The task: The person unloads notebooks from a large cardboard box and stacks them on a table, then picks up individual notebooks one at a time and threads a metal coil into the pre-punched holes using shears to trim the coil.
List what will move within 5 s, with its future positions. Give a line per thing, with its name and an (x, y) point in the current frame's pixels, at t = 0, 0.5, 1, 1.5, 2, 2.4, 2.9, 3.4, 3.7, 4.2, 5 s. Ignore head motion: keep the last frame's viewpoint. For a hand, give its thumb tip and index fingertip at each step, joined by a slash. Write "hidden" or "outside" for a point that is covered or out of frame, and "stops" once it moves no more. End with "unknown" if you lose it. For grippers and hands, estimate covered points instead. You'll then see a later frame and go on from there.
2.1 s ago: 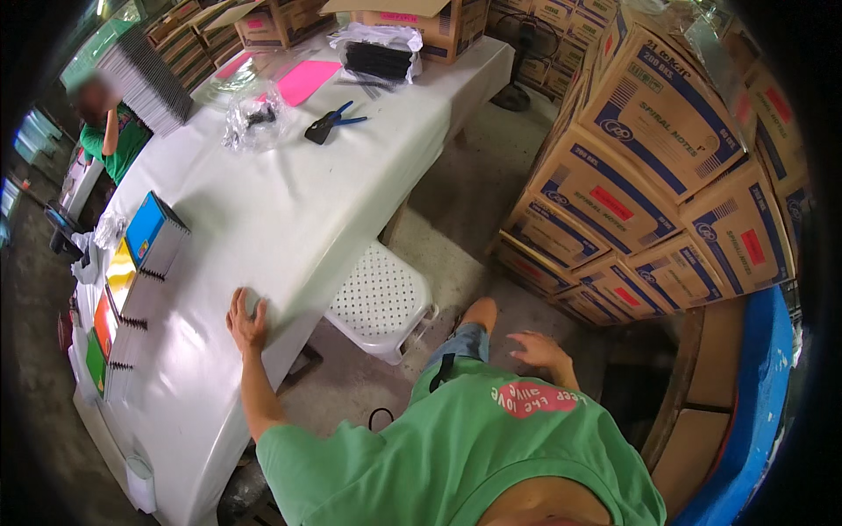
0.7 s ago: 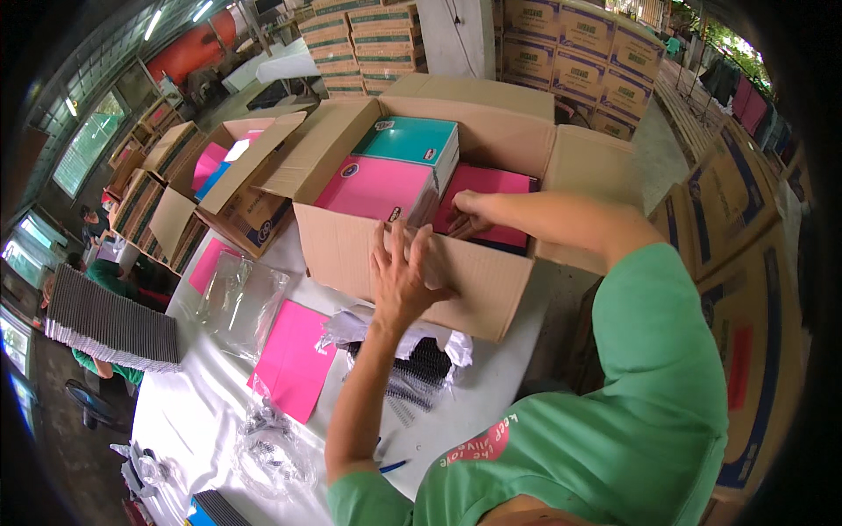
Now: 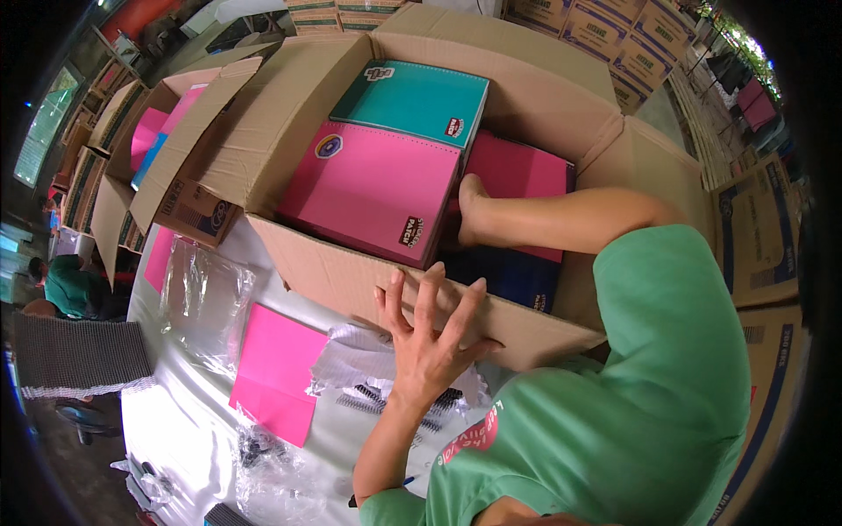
stack of pink notebooks: (371, 192) (366, 191) (368, 189) (397, 194) (429, 206) (419, 205) (425, 205) (480, 183) (529, 153) outside outside
left hand: (489, 343)/(481, 288) (487, 360)/(458, 282) (448, 314)/(408, 227) (385, 182)/(337, 157) (395, 164)/(379, 200) (401, 167)/(385, 200) (402, 174)/(384, 204) (451, 127)/(428, 154) (514, 52)/(439, 73) outside/(131, 468) outside
right hand: (457, 179)/(434, 200) (459, 170)/(437, 196) (458, 167)/(416, 194) (473, 171)/(439, 206) (500, 177)/(454, 206) unknown

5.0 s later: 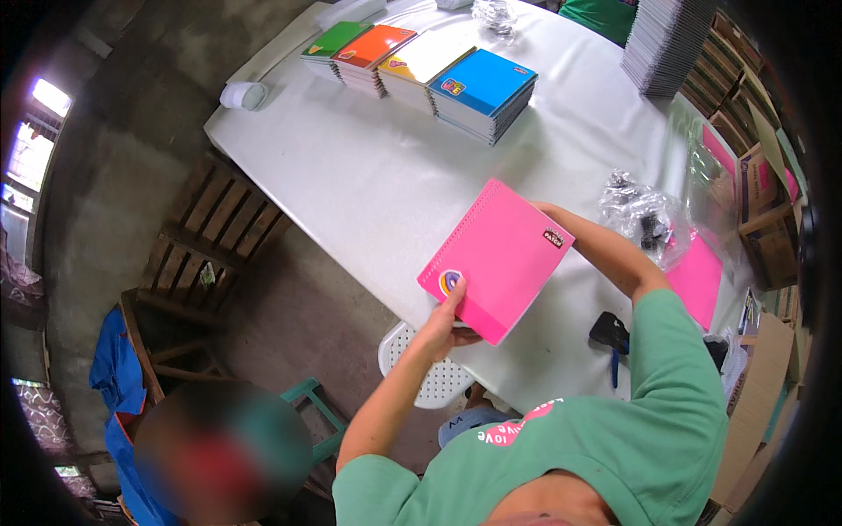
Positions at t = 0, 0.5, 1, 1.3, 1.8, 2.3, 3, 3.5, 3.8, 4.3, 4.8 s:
stack of pink notebooks: (497, 260) (489, 258) (526, 240) stops
stack of teal notebooks: (774, 402) (774, 402) (774, 402) (774, 402) (770, 383) (770, 408) (770, 389) (771, 400) (768, 413) (771, 397) hidden
left hand: (461, 277)/(473, 295) (417, 295)/(370, 279) outside unknown

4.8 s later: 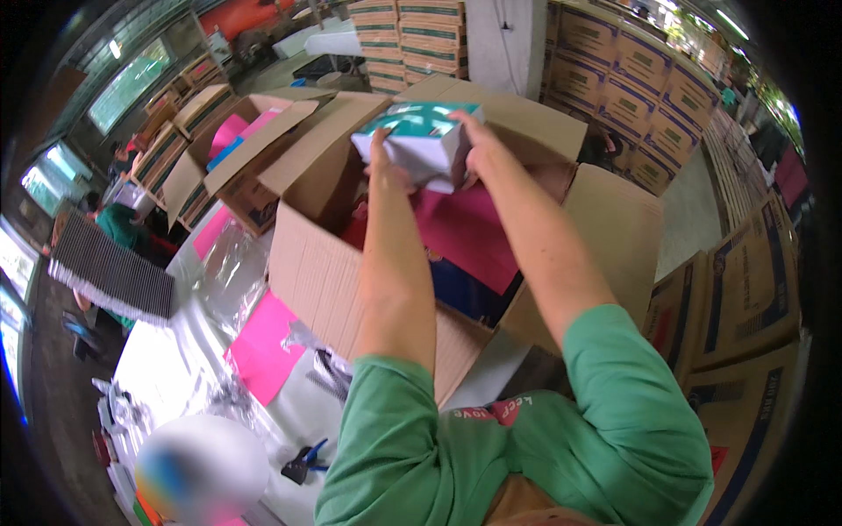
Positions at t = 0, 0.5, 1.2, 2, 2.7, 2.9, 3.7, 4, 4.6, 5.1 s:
stack of teal notebooks: (418, 139) (313, 117) (204, 484) outside outside outside outside outside stops
left hand: (388, 129)/(377, 163) (171, 157)/(195, 160) outside outside outside outside outside outside outside (474, 346)/(464, 284)
right hand: (443, 109)/(447, 131) (347, 45)/(313, 63) (170, 445)/(177, 454) (190, 500)/(197, 494) (230, 513)/(221, 495) (229, 507)/(220, 487) (224, 461)/(224, 473) (213, 464)/(214, 457) (478, 111)/(485, 113) (460, 222)/(433, 183)

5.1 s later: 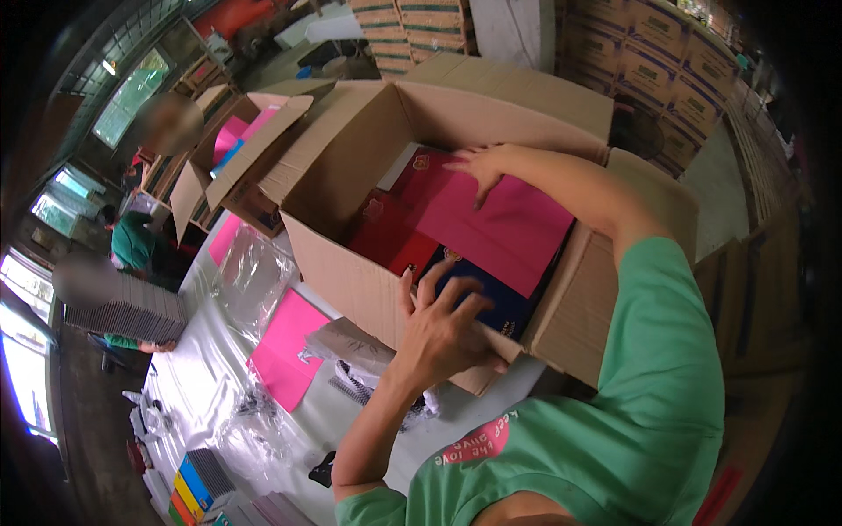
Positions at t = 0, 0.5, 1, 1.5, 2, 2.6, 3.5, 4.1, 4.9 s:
stack of red notebooks: (391, 239) (391, 239) (391, 239) (393, 250) (394, 244) (396, 230) (402, 205) (187, 269) outside
large open cardboard box: (454, 224) (448, 237) (486, 204) (493, 209) (506, 207) (479, 218) (482, 221) (431, 252) (431, 252)
left hand: (500, 362)/(488, 296) (490, 352)/(483, 283) (386, 218)/(367, 210) (388, 211)/(381, 226) (386, 191)/(391, 213) (375, 201)/(370, 209) (391, 192)/(375, 181) (153, 329)/(153, 300) outside
right hand: (482, 210)/(450, 167) (458, 266)/(415, 247) (588, 358)/(538, 312) (564, 346)/(543, 312) (556, 350)/(540, 310) (550, 347)/(538, 308) (558, 345)/(545, 302) (504, 292)/(467, 239) (160, 510)/(161, 496)

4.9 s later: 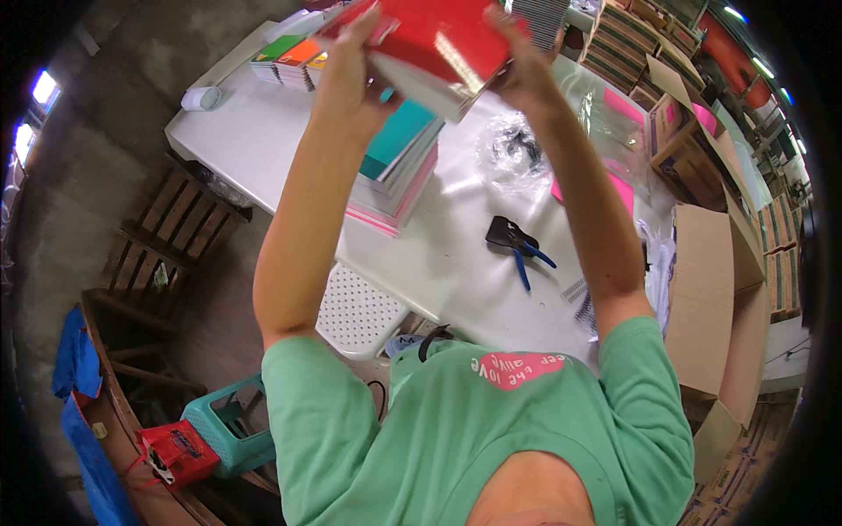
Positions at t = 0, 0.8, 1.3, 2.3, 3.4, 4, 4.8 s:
stack of red notebooks: (424, 46) (369, 116) (363, 112) (392, 103) stops
large open cardboard box: (717, 309) (717, 309) (717, 309) (717, 309) (717, 346) stops
left hand: (376, 4)/(382, 20) (282, 129)/(287, 126) (264, 144)/(287, 119) (582, 144)/(581, 86) (666, 267)/(654, 245) (662, 255)/(650, 249) (677, 261)/(660, 262)
right hand: (493, 13)/(477, 17) (440, 68)/(447, 84) (439, 64)/(415, 89) (700, 213)/(701, 172) (679, 414)/(699, 397) (677, 414)/(694, 400) (684, 409)/(699, 398)

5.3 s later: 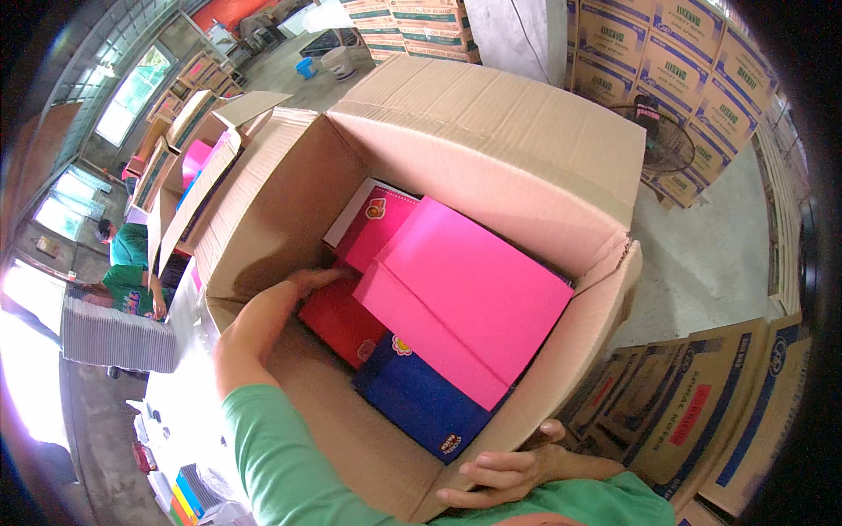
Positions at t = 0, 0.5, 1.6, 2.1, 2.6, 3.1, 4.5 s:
stack of red notebooks: (345, 316) (341, 319) (342, 316) (340, 321) (336, 326) (336, 316) (214, 444)
large open cardboard box: (421, 302) (420, 306) (424, 301) (422, 303) (423, 307) (428, 303) (402, 328)
left hand: (351, 275)/(348, 284) (338, 275)/(343, 284) (347, 276)/(349, 288) (339, 281)/(341, 285) (340, 294)/(338, 296) (348, 293)/(344, 295) (227, 451)/(227, 431)
right hand: (458, 497)/(439, 498) (460, 506)/(447, 498) (452, 507)/(439, 489) (448, 521)/(437, 500) (450, 517)/(434, 505) (453, 520)/(437, 510) (372, 291)/(364, 287)

